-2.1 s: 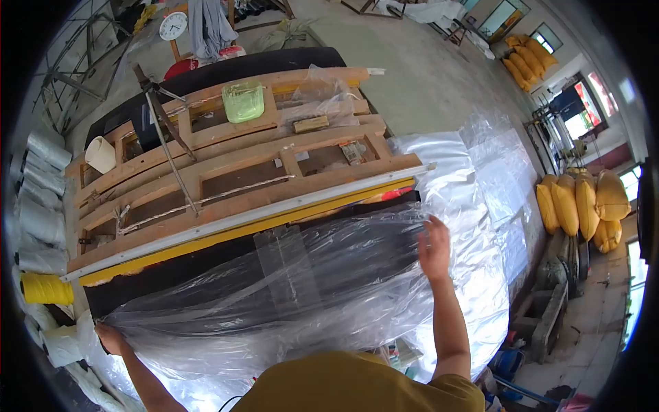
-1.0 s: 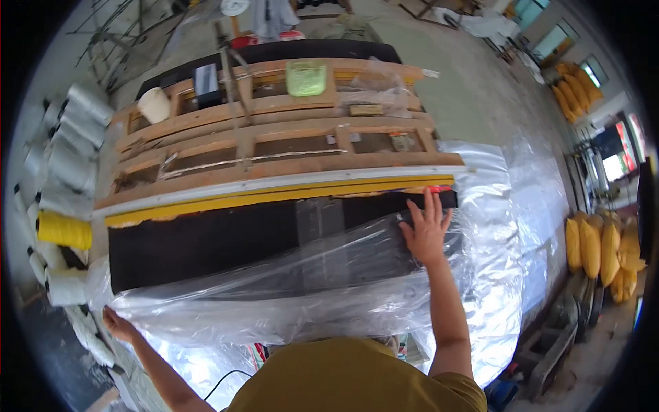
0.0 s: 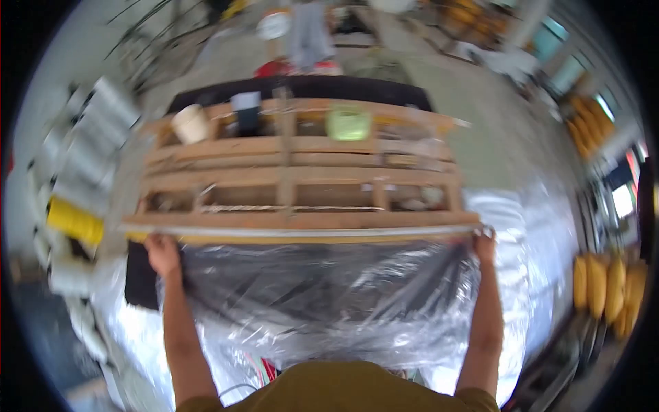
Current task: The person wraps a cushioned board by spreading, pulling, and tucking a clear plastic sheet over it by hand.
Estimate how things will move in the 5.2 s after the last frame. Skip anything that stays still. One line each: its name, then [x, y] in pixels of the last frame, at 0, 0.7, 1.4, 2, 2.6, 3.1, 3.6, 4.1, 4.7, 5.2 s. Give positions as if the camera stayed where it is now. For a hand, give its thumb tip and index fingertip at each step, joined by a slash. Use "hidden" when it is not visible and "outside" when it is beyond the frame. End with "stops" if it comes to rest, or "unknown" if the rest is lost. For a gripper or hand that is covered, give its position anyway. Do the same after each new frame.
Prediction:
clear plastic sheet: [324, 304] [356, 332] [345, 336] [341, 334] [377, 332] [354, 328] [347, 327] [342, 314] [337, 320] [314, 315]
left hand: [162, 237]/[155, 234] [257, 289]/[253, 276] [303, 308]/[300, 289] [323, 298]/[319, 294] [320, 298]/[318, 296] [176, 282]/[174, 279] [175, 283]/[173, 281] [177, 282]/[175, 281] [158, 301]/[157, 300] [175, 269]/[175, 267]
right hand: [475, 235]/[477, 226] [441, 283]/[453, 266] [469, 276]/[477, 264] [469, 276]/[477, 265] [468, 276]/[481, 266] [470, 293]/[473, 285] [463, 305]/[466, 299] [456, 264]/[459, 266] [428, 266]/[438, 253] [460, 242]/[461, 241]

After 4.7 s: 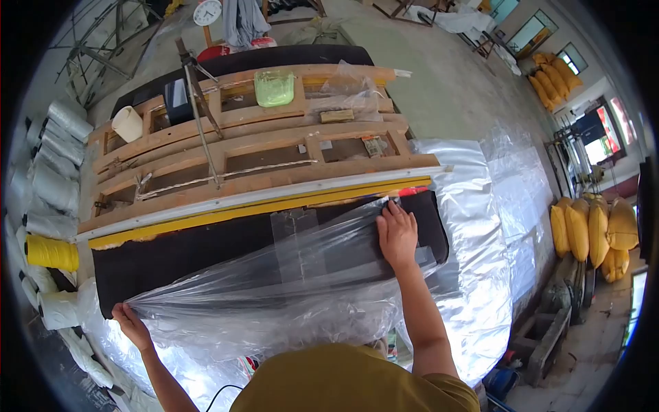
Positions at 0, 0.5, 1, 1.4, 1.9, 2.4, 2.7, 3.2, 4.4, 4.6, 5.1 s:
clear plastic sheet: [288, 294] [279, 283] [295, 281] [287, 270] [305, 289] [334, 294] [262, 308] [299, 298] [266, 299] [260, 285] [540, 320]
left hand: [124, 306]/[123, 306] [133, 271]/[132, 269] [140, 234]/[133, 235] [126, 259]/[122, 256] [221, 348]/[217, 339] [362, 246]/[355, 249] [106, 324]/[118, 320] [291, 326]/[293, 318] [274, 362]/[270, 342] [388, 385]/[391, 365] [434, 347]/[433, 346]
right hand: [379, 223]/[388, 208] [412, 193]/[414, 192] [427, 174]/[432, 177] [410, 216]/[427, 199] [369, 270]/[367, 257] [387, 300]/[394, 289] [365, 303]/[361, 294] [344, 300]/[341, 291] [384, 306]/[381, 297] [392, 308]/[389, 299] [551, 330]/[552, 326]

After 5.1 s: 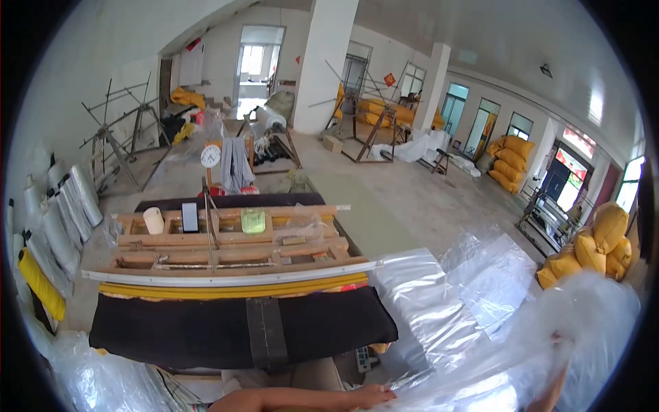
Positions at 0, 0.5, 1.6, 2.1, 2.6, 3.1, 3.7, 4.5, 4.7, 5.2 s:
clear plastic sheet: [535, 355] [289, 362] [320, 390] [344, 366] [340, 366] [363, 364] stops
clear plastic sheet: [427, 304] [427, 304] [427, 304] [421, 300] [425, 296] [437, 297] [428, 297] [402, 301] [382, 285] [320, 279]
left hand: [388, 392]/[390, 395] [162, 320]/[165, 320] [138, 309]/[127, 309] [206, 321]/[194, 310] [206, 319]/[193, 308] [228, 290]/[216, 269] [371, 298]/[366, 284] [279, 268]/[278, 269] [256, 263]/[260, 258] [183, 259]/[189, 261]
right hand: [544, 350]/[543, 348] [345, 305]/[355, 287] [389, 317]/[390, 321] [413, 327]/[419, 319] [405, 320]/[414, 311] [453, 292]/[447, 300] [371, 309]/[369, 311] [367, 352]/[364, 343] [330, 336]/[326, 301] [470, 256]/[469, 244]

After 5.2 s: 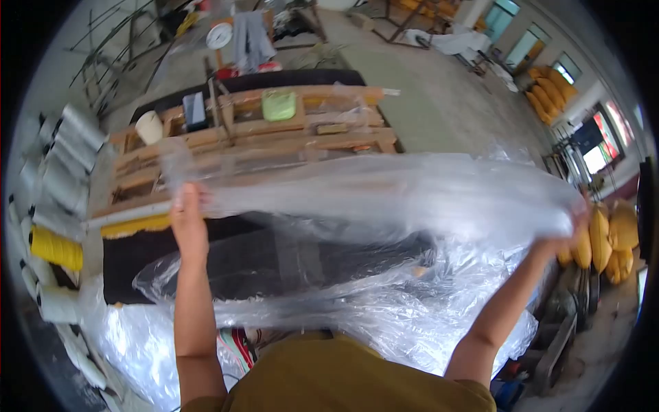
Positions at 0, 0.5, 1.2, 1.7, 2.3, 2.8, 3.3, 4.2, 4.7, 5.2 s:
clear plastic sheet: [381, 201] [313, 269] [332, 265] [296, 266] [281, 271] [285, 267] [299, 266] [279, 288] [249, 261] [264, 255]
left hand: [180, 188]/[191, 187] [179, 278]/[178, 270] [219, 257]/[212, 247] [194, 240]/[190, 244] [189, 236]/[192, 244] [191, 240]/[191, 242] [159, 241]/[161, 243] [116, 305]/[116, 301] [124, 223]/[121, 223] [126, 226]/[122, 228]
right hand: [545, 212]/[548, 197] [363, 262]/[363, 246] [444, 217]/[441, 215] [243, 303]/[230, 279] [217, 298]/[207, 265] [211, 295]/[200, 268] [363, 261]/[369, 239] [413, 217]/[417, 211] [416, 180]/[423, 184] [414, 184]/[419, 175]

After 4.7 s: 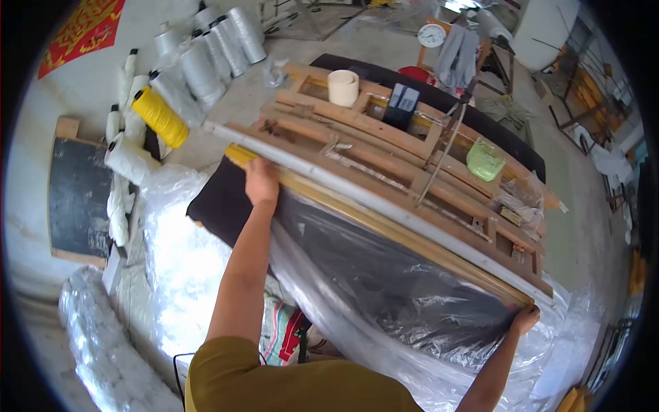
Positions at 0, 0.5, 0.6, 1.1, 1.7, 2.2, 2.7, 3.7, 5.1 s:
clear plastic sheet: [376, 294] [393, 301] [395, 309] [380, 331] [402, 366] [383, 346] [364, 326] [357, 366] [406, 353]
left hand: [264, 164]/[260, 161] [263, 168]/[256, 165] [265, 170]/[261, 169] [175, 155]/[202, 134] [375, 291]/[378, 289] [371, 315]/[371, 307] [358, 340]/[360, 331] [340, 329]/[347, 321] [247, 199]/[247, 200]
right hand: [533, 305]/[533, 310] [528, 305]/[536, 299] [524, 310]/[536, 306] [439, 341]/[428, 334] [422, 396]/[423, 386] unknown

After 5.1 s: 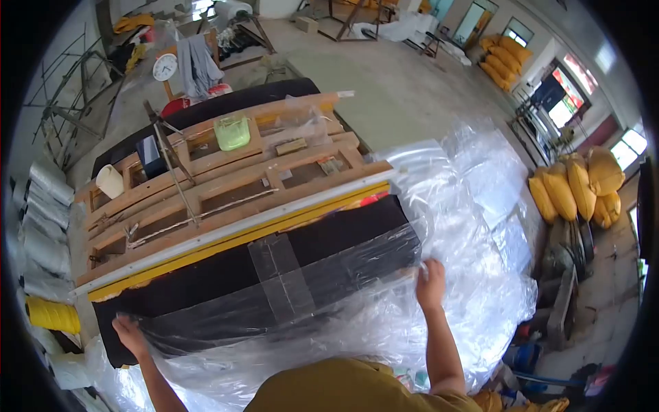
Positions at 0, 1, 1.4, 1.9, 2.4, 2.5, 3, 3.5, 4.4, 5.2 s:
clear plastic sheet: [304, 319] [184, 351] [198, 351] [278, 308] [339, 285] [337, 279] [330, 310] [301, 306] [246, 299] [278, 301]
left hand: [120, 319]/[122, 320] [110, 319]/[118, 323] [110, 322]/[118, 324] [120, 313]/[124, 320] [112, 324]/[115, 329] [111, 325]/[110, 328] [110, 321]/[112, 326] [109, 324]/[110, 327] [106, 286]/[104, 289] [115, 302]/[105, 295]
right hand: [414, 274]/[420, 262] [181, 365]/[179, 358] [153, 367]/[157, 369] [449, 287]/[454, 278] [534, 179]/[540, 171] [517, 138]/[530, 126] [413, 318]/[421, 306] [376, 247]/[380, 228] [383, 182]/[389, 184] [375, 213]/[374, 200]

